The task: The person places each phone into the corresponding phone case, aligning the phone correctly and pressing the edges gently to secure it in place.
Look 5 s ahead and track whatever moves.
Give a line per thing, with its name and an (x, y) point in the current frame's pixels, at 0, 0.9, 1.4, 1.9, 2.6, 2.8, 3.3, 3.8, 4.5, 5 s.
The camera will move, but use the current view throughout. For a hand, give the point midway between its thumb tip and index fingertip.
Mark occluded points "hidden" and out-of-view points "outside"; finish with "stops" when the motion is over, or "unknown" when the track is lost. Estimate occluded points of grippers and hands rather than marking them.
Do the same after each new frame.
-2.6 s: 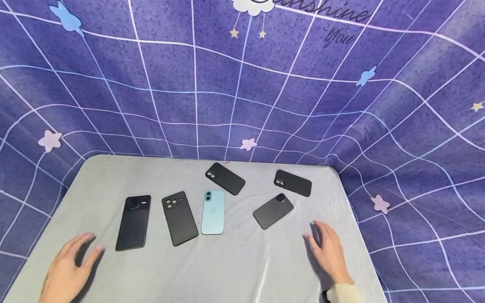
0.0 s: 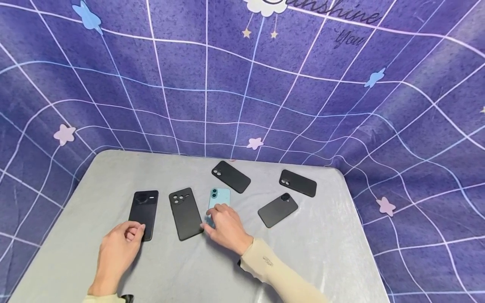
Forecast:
left hand: (137, 227) (122, 221) (119, 221) (120, 218) (130, 220) (130, 221) (132, 223) (132, 221) stops
right hand: (200, 220) (194, 218) (192, 216) (190, 214) (185, 217) (184, 217) (183, 218) (183, 218) (183, 215) (187, 211)

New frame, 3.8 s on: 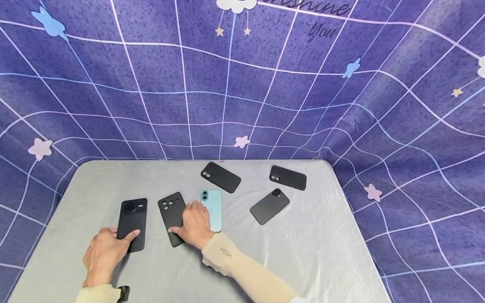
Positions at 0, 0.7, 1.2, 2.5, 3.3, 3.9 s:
dark phone with round camera: (132, 225) (131, 225) (132, 227) (132, 231) (133, 235) (136, 235)
black phone case with four camera holes: (174, 219) (173, 219) (174, 221) (179, 232) (178, 233) (173, 229)

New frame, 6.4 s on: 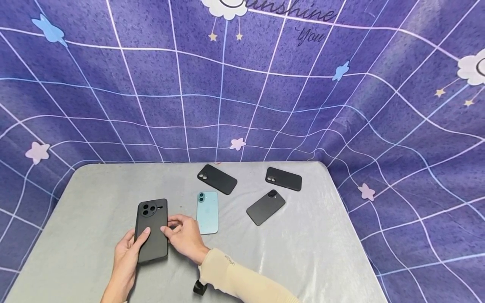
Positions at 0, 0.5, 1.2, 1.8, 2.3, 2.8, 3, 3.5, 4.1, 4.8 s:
dark phone with round camera: (150, 234) (151, 235) (152, 234) (152, 235) (151, 234) (152, 233) (152, 236) (148, 251) (148, 252) (138, 240)
black phone case with four camera holes: (152, 231) (152, 231) (152, 231) (152, 231) (151, 230) (152, 230) (152, 234) (148, 249) (148, 250) (138, 239)
left hand: (142, 226) (142, 226) (142, 226) (142, 227) (139, 227) (133, 228) (125, 225) (125, 229) (124, 231) (108, 231)
right hand: (157, 225) (157, 226) (152, 235) (152, 235) (151, 233) (155, 233) (156, 236) (155, 248) (153, 245) (152, 232)

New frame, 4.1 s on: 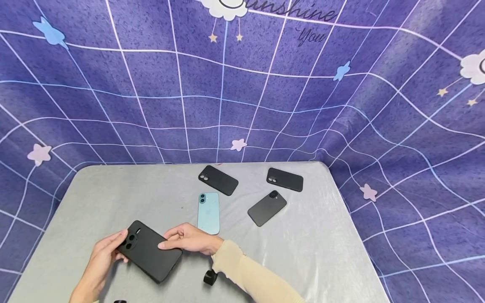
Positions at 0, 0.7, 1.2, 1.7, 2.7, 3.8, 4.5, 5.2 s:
dark phone with round camera: (149, 253) (140, 242) (140, 239) (142, 237) (145, 238) (146, 241) stops
black phone case with four camera holes: (149, 252) (140, 240) (140, 238) (142, 235) (145, 236) (146, 239) stops
left hand: (125, 232) (109, 233) (107, 232) (109, 234) (110, 232) (114, 230) stops
right hand: (154, 246) (153, 233) (154, 233) (152, 232) (158, 231) stops

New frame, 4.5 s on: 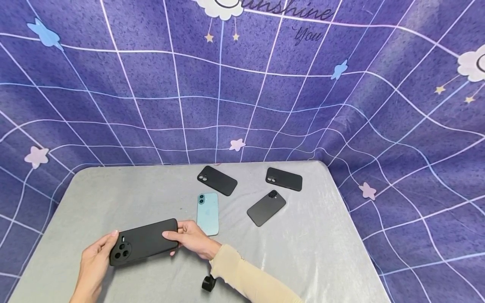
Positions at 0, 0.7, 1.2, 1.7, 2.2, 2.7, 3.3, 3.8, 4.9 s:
dark phone with round camera: (144, 243) (143, 244) (143, 244) (143, 245) (144, 241) (146, 238) (147, 237) (147, 237) (142, 232)
black phone case with four camera holes: (144, 242) (143, 242) (143, 243) (143, 243) (144, 241) (146, 238) (147, 236) (147, 236) (142, 231)
left hand: (112, 231) (115, 230) (111, 232) (114, 234) (116, 231) (114, 241) (119, 244) (117, 243) (108, 242)

